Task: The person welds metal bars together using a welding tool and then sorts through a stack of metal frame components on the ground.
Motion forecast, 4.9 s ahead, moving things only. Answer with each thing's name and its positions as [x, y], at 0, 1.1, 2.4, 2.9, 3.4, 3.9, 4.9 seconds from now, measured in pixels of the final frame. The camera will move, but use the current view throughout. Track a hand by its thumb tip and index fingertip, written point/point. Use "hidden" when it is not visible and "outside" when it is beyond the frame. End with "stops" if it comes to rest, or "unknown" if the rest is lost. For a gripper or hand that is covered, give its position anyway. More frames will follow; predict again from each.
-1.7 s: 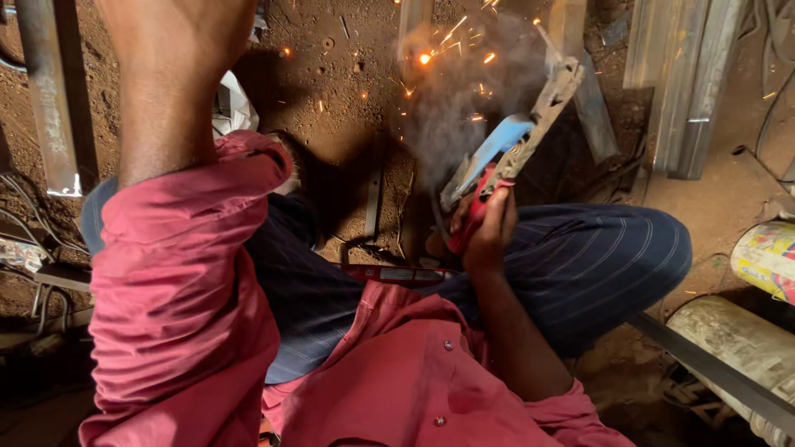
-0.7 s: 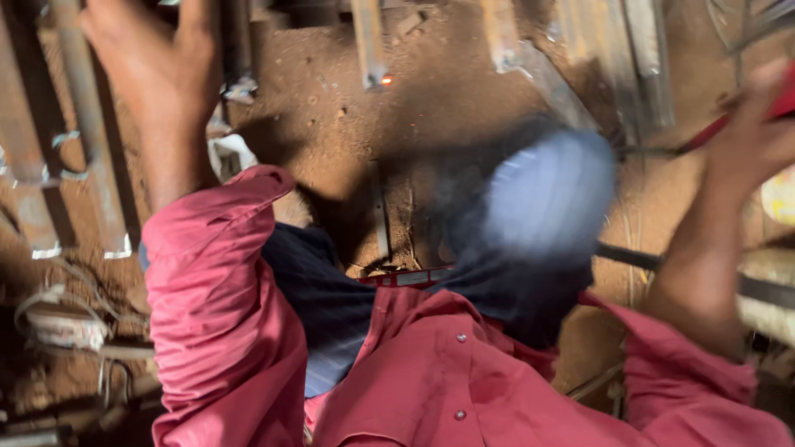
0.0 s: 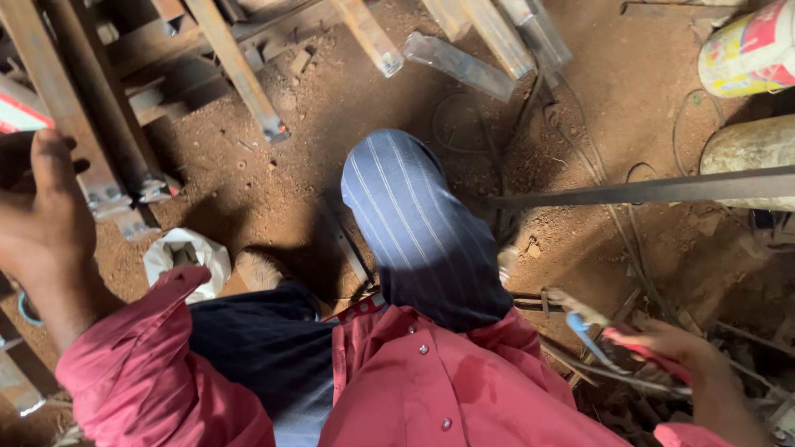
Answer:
red and blue welding electrode holder: [615, 338] [548, 250] hidden hidden hidden hidden hidden
rusty square metal tube: [236, 65] [236, 65] [204, 29] [137, 43] [139, 38] [118, 22] outside
small dark welding glass: [43, 151] [59, 230] outside outside outside outside outside
left hand: [45, 141]/[55, 138] [74, 210]/[71, 215] outside outside outside outside outside
right hand: [612, 330]/[610, 333] [520, 231]/[517, 231] [202, 34]/[218, 29] [131, 12]/[148, 13] [165, 95]/[183, 82] [165, 93]/[184, 77] outside

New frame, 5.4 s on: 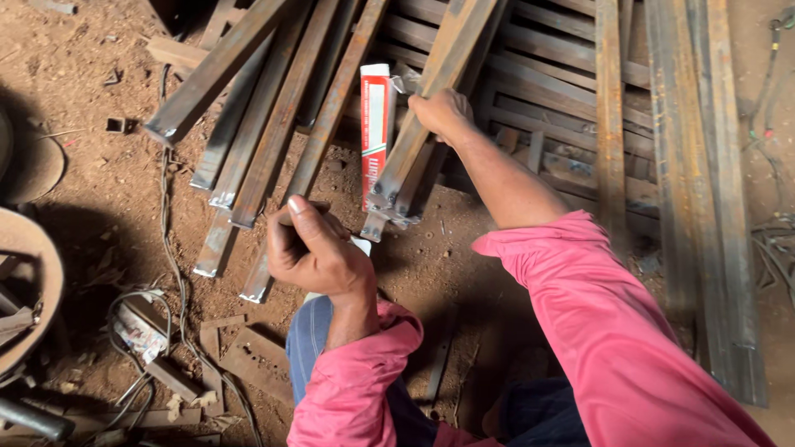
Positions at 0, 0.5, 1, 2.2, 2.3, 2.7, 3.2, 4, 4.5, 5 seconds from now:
rusty square metal tube: [431, 99] [436, 97] [443, 74] [430, 119] stops
rusty square metal tube: hidden hidden hidden hidden hidden hidden [738, 289] [648, 209] [542, 191] [526, 178]
small dark welding glass: [304, 217] [328, 225] [361, 225] hidden hidden hidden hidden [402, 176] [407, 190] [415, 187]
left hand: [292, 202]/[323, 221] [326, 200]/[353, 218] [365, 202]/[385, 223] [328, 195]/[337, 211] [346, 194]/[359, 210] [392, 190]/[400, 218] [413, 168]/[412, 188] [409, 155]/[416, 187] [419, 167]/[419, 203] [429, 167]/[432, 193]
right hand: [413, 100]/[429, 110] [403, 120]/[430, 121] [400, 125]/[412, 124] unknown

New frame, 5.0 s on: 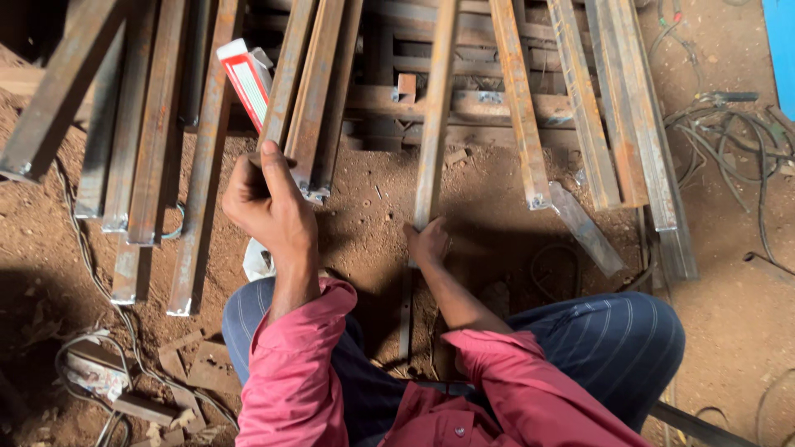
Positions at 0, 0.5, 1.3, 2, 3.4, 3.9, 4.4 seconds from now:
rusty square metal tube: [435, 118] [422, 121] [424, 134] [432, 119] stops
small dark welding glass: [261, 169] [259, 169] [261, 193] [273, 308] hidden hidden hidden
left hand: [265, 143]/[287, 169] [259, 144]/[283, 168] [263, 161]/[279, 188] [273, 305]/[271, 297] [274, 263]/[269, 262] [275, 253]/[274, 265] [272, 261]/[269, 261]
right hand: [405, 223]/[436, 221] [411, 226]/[437, 218] [417, 183]/[439, 170] [469, 256]/[474, 255] [468, 280]/[472, 270] [459, 283]/[462, 274] [462, 292]/[465, 282]

